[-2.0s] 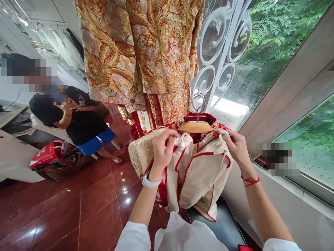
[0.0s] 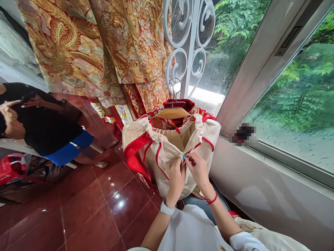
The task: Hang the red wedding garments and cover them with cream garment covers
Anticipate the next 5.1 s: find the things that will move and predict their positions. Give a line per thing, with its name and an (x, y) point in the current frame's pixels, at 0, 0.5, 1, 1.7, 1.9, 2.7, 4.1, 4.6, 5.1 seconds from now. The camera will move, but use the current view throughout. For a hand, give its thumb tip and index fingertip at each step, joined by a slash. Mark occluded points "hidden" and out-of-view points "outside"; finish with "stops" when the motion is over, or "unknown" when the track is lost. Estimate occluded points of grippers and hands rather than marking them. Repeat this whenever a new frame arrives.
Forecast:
left hand: (183, 164)/(186, 162) (181, 163)/(185, 158) (178, 154)/(181, 153) (171, 149)/(168, 144) (173, 148)/(171, 143) (174, 143)/(173, 138) (187, 174)/(189, 193) (149, 120)/(148, 122) (159, 126)/(160, 124)
right hand: (186, 158)/(184, 158) (183, 153)/(183, 160) (175, 128)/(178, 134) (177, 147)/(176, 149) (178, 148)/(177, 149) (182, 152)/(180, 151) (162, 118)/(163, 124) (168, 134)/(175, 136) (172, 132)/(178, 136)

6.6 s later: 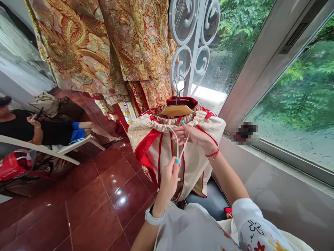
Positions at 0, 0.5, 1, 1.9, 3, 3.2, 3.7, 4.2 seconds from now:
left hand: (179, 159)/(178, 168) (192, 163)/(186, 173) (180, 159)/(181, 168) (169, 145)/(175, 142) (85, 153)/(84, 151) (123, 162)/(116, 157) (166, 135)/(165, 133) (169, 137)/(169, 143)
right hand: (179, 123)/(173, 131) (180, 144)/(177, 144) (174, 150)/(177, 147) (185, 144)/(180, 146) (201, 126)/(199, 129) (198, 136)/(192, 135) (180, 129)/(179, 128) (191, 126)/(187, 126)

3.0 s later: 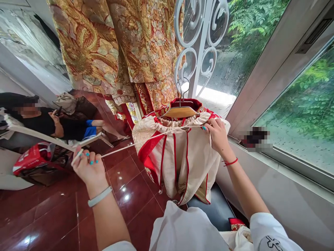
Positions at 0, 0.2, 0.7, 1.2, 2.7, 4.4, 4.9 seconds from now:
cream drawstring skirt with red trim: (181, 155) (181, 158) (178, 148) (178, 149) (180, 158) (180, 143) (180, 143)
cream and gold embroidered jacket with red trim: (237, 240) hidden hidden hidden hidden outside outside
left hand: (92, 150)/(90, 147) (126, 161)/(120, 155) (168, 137)/(167, 135) (171, 139)/(171, 145) (164, 127)/(169, 129) (179, 169)/(178, 169) unknown
right hand: (204, 129)/(202, 132) (201, 140)/(195, 138) (182, 131)/(182, 130) (194, 129)/(190, 129) (194, 123)/(189, 126) outside unknown

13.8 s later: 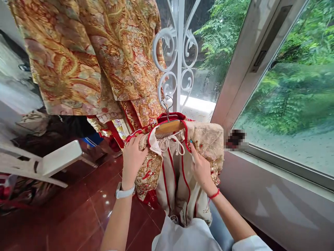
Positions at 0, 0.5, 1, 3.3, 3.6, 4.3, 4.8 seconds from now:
cream and gold embroidered jacket with red trim: (180, 157) (172, 152) (173, 162) (171, 156) (173, 155) (179, 154) (176, 153)
left hand: (145, 145)/(144, 134) (153, 174)/(145, 175) (168, 176)/(167, 174) (172, 201)/(170, 201) (171, 204)/(169, 207) (172, 203)/(170, 202) (174, 202)/(173, 203)
right hand: (197, 159)/(190, 143) (212, 163)/(210, 150) (186, 182)/(180, 169) (194, 186)/(194, 183) (191, 181)/(190, 178) (186, 198)/(185, 193) (183, 200)/(183, 196)

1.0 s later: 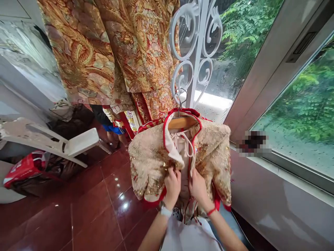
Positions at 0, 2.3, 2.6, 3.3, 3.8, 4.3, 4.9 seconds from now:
cream and gold embroidered jacket with red trim: (180, 159) (179, 152) (181, 151) (187, 151) (184, 150) stops
left hand: (174, 172)/(174, 170) (177, 196)/(174, 196) (175, 199)/(173, 201) (176, 198)/(174, 196) (179, 198)/(177, 199) (181, 196)/(181, 195) (181, 194)/(180, 191)
right hand: (193, 181)/(188, 167) (199, 185)/(200, 182) (198, 179)/(197, 176) (191, 195)/(190, 190) (187, 198)/(188, 193) unknown

